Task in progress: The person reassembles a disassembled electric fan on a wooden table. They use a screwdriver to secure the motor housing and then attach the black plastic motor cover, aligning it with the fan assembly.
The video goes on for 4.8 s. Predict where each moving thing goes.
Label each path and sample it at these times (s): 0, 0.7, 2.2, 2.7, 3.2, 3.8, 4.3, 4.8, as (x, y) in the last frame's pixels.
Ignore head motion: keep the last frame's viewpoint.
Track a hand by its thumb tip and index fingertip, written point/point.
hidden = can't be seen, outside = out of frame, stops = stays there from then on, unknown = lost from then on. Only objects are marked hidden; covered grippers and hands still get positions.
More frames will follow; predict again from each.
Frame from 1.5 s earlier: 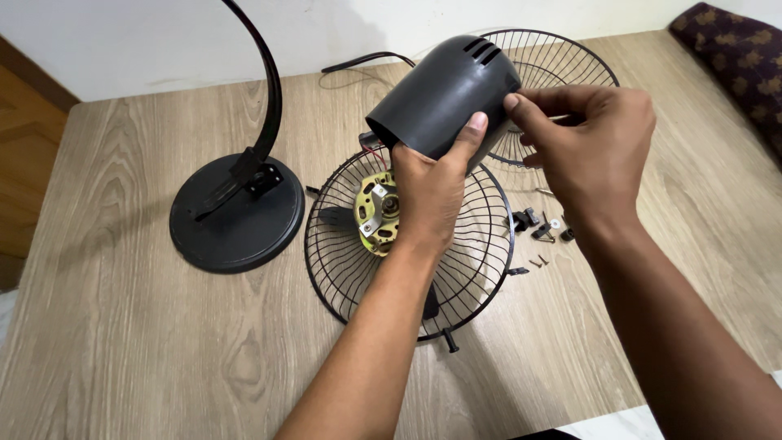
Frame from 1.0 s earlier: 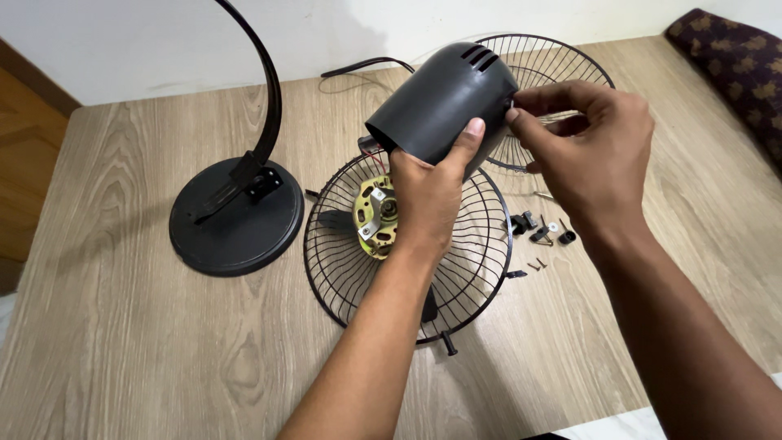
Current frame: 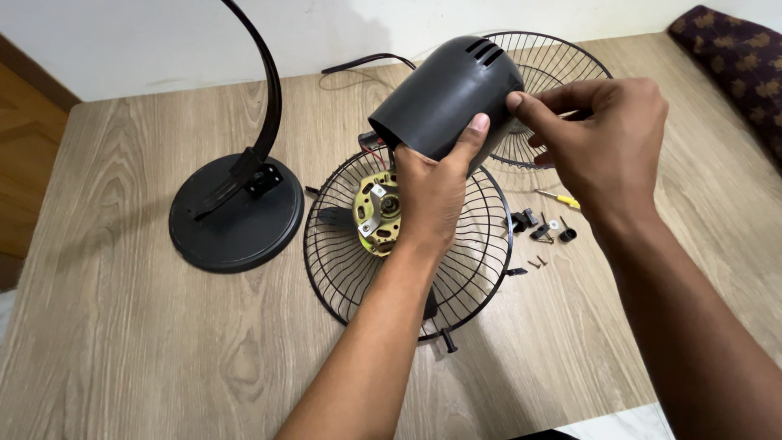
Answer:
left hand: (482, 119)/(474, 106) (481, 117)/(473, 108) (473, 112)/(462, 97) (471, 118)/(466, 105) (470, 118)/(464, 103) stops
right hand: (518, 98)/(535, 95) (522, 106)/(530, 89) (516, 102)/(526, 82) (512, 105)/(523, 83) (515, 101)/(527, 81) (511, 103)/(519, 81) (513, 96)/(527, 85) (522, 97)/(524, 78)

